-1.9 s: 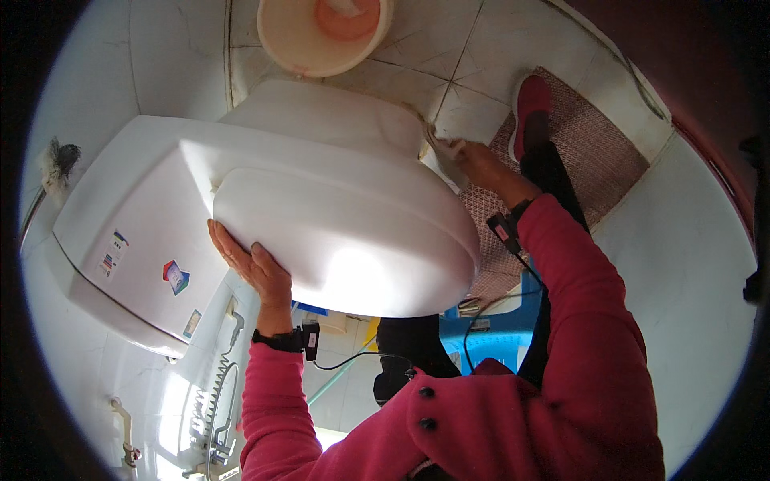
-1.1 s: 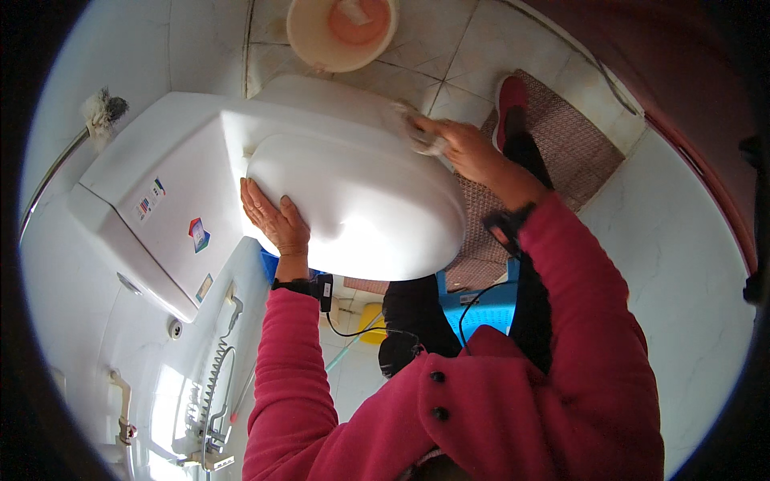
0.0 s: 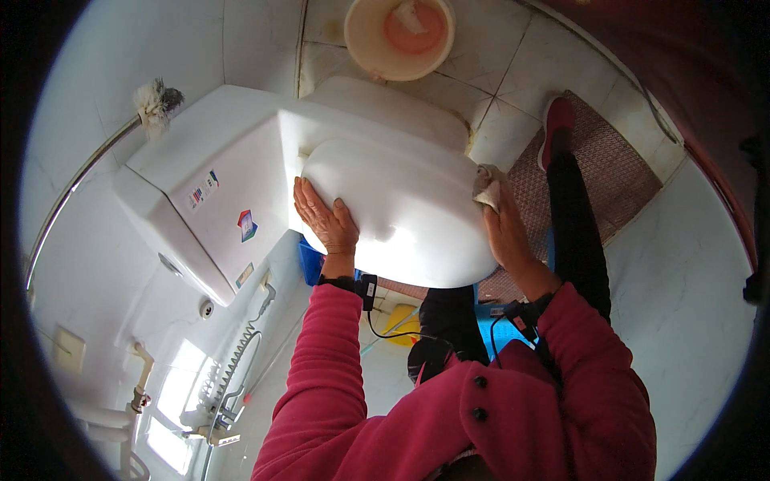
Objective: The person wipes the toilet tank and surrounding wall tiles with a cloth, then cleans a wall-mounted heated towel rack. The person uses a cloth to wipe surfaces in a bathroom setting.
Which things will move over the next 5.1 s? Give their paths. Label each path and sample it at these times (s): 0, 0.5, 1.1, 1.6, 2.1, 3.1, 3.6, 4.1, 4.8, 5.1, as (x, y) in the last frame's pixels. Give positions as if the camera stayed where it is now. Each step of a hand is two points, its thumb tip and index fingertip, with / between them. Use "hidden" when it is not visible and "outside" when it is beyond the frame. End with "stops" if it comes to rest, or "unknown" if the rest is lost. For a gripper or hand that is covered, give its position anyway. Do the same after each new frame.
beige cleaning cloth: (486, 188) (364, 132) (502, 198) (427, 137) (506, 219) (437, 185) (513, 199) (370, 133) (312, 146) (459, 121)
left hand: (336, 199)/(305, 178) (333, 196)/(302, 177) (324, 200)/(293, 178) (325, 200)/(296, 180) (328, 200)/(297, 179) (328, 202)/(296, 181) (330, 203)/(295, 182) (343, 203)/(305, 182) (359, 195)/(318, 173) (364, 188)/(324, 166)
right hand: (485, 208)/(494, 185) (364, 172)/(360, 143) (509, 204)/(487, 206) (445, 154)/(442, 149) (505, 231)/(510, 214) (454, 198)/(449, 180) (513, 213)/(513, 201) (391, 138)/(379, 125) (314, 132)/(313, 132) (464, 119)/(467, 110)

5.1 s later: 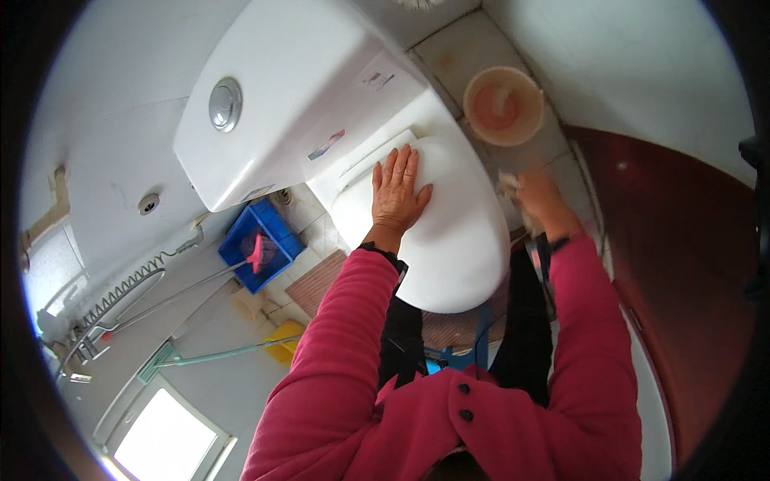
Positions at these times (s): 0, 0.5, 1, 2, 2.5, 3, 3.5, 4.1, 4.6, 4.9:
beige cleaning cloth: (511, 186) (538, 281) (390, 346) (424, 380) (438, 414) (344, 451) (582, 330) (591, 162) hidden hidden
left hand: (426, 188)/(413, 151) (423, 216)/(416, 187) (371, 375)/(393, 317) (420, 377)/(422, 330) (429, 406)/(406, 354) outside/(414, 450) (65, 362)/(53, 335) unknown
right hand: (517, 187)/(519, 182) (551, 265)/(554, 259) (395, 357)/(387, 331) (423, 420)/(477, 382) (464, 439)/(505, 437) (390, 451)/(384, 426) (634, 347)/(615, 320) (674, 203)/(633, 159) unknown

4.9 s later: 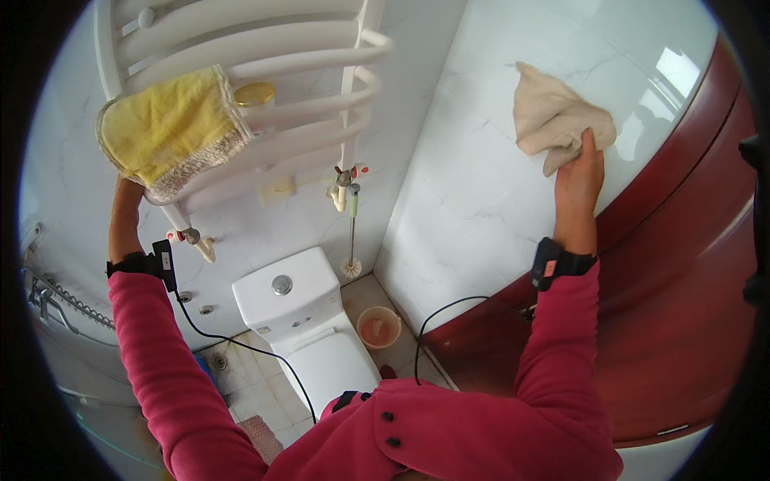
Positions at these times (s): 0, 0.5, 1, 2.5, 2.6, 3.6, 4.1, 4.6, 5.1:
beige cleaning cloth: (556, 118) (486, 211) (678, 104) (632, 48) (629, 46) (565, 38) outside (450, 157) (518, 61)
left hand: (145, 156)/(144, 150) (159, 146)/(157, 135) (163, 147)/(161, 134) (147, 155)/(149, 150) (145, 158)/(147, 153) (134, 178)/(137, 173) (118, 209)/(123, 204) (120, 202)/(125, 195) (122, 190)/(130, 181)
right hand: (585, 131)/(575, 121) (512, 206)/(499, 207) (683, 111)/(700, 113) (631, 54)/(620, 27) (626, 50)/(617, 25) (558, 42)/(553, 23) outside (441, 162)/(438, 147) (512, 66)/(505, 51)

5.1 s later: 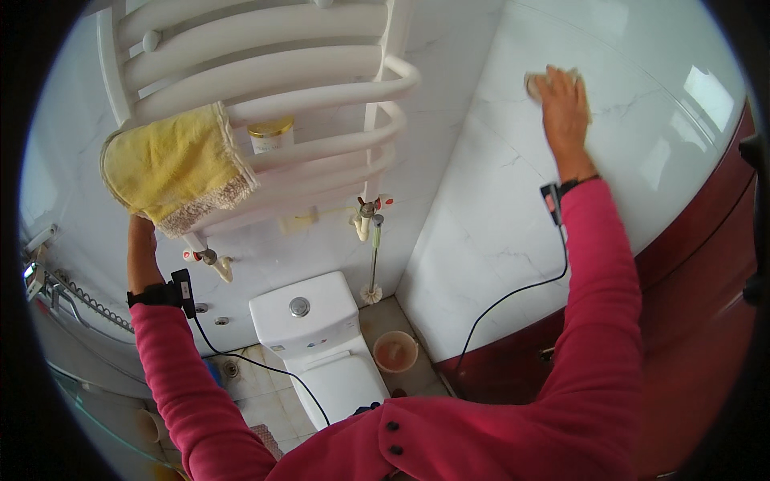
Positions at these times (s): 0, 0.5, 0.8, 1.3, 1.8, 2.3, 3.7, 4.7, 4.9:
beige cleaning cloth: (553, 89) (511, 3) outside (464, 80) (441, 91) (412, 84) (422, 160) (384, 124) (382, 166)
left hand: (141, 200)/(150, 192) (130, 227)/(134, 219) (129, 245)/(130, 237) (128, 233)/(128, 227) (132, 248)/(129, 241) (137, 218)/(133, 211) (104, 266)/(99, 254) stops
right hand: (547, 95)/(540, 78) (508, 10)/(515, 0) outside (451, 80)/(470, 76) (429, 99)/(446, 83) (393, 104)/(395, 85) (413, 167)/(425, 157) (389, 142)/(386, 128) (387, 178)/(381, 171)

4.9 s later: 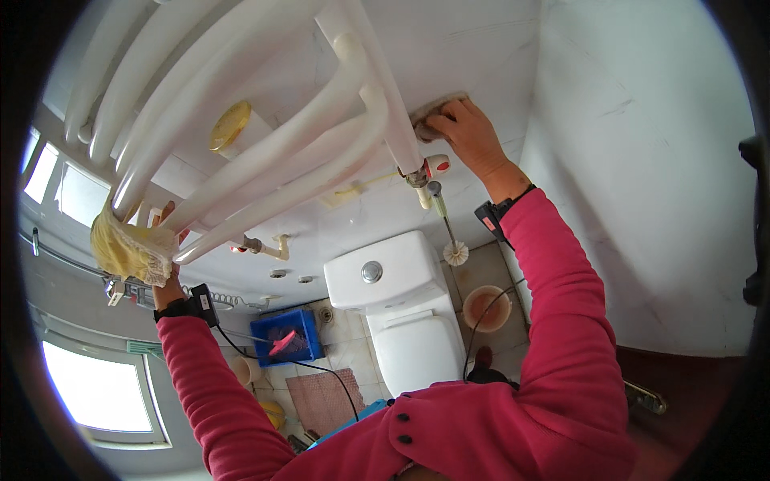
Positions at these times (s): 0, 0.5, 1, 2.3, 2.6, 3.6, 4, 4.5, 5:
beige cleaning cloth: (436, 114) (481, 192) (493, 277) (382, 418) (376, 423) (413, 304) (468, 91) (363, 44) (216, 161)
left hand: (171, 263)/(166, 252) (169, 261)/(165, 250) (166, 210)/(172, 200) (363, 418)/(360, 397) (355, 404)/(359, 406) (419, 336)/(408, 292) (391, 325)/(370, 286) (414, 166)/(352, 68) (241, 267)/(180, 229)
right hand: (445, 129)/(433, 121) (485, 199)/(483, 190) (500, 269)/(497, 263) (382, 414)/(382, 400) (384, 426)/(385, 412) (418, 318)/(410, 282) (448, 119)/(457, 71) (336, 135)/(330, 67) (206, 242)/(179, 197)

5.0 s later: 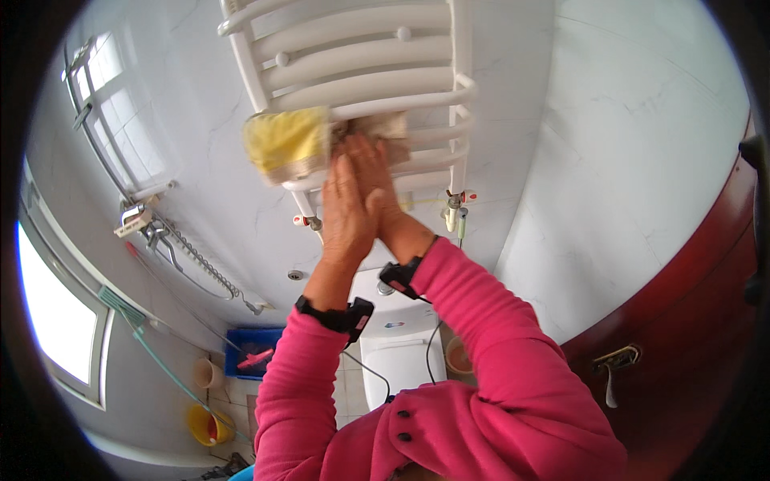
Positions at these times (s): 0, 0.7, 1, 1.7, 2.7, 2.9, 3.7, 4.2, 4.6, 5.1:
beige cleaning cloth: (378, 133) (467, 117) (488, 149) (410, 159) (493, 150) (494, 150) (517, 30) (247, 5) (277, 3) outside
left hand: (375, 193)/(342, 155) (491, 183)/(471, 132) (513, 215)/(504, 173) (406, 231)/(388, 192) (483, 196)/(484, 158) (428, 155)/(430, 117) (238, 64)/(214, 52) (238, 39)/(236, 16) (223, 45)/(232, 19) (216, 43)/(221, 24)
right hand: (332, 180)/(339, 141) (454, 151)/(462, 124) (491, 174)/(491, 156) (377, 196)/(384, 170) (495, 155)/(487, 147) (501, 155)/(493, 146) (526, 31)/(521, 24) (238, 26)/(239, 18) (278, 14)/(278, 1) (480, 1)/outside

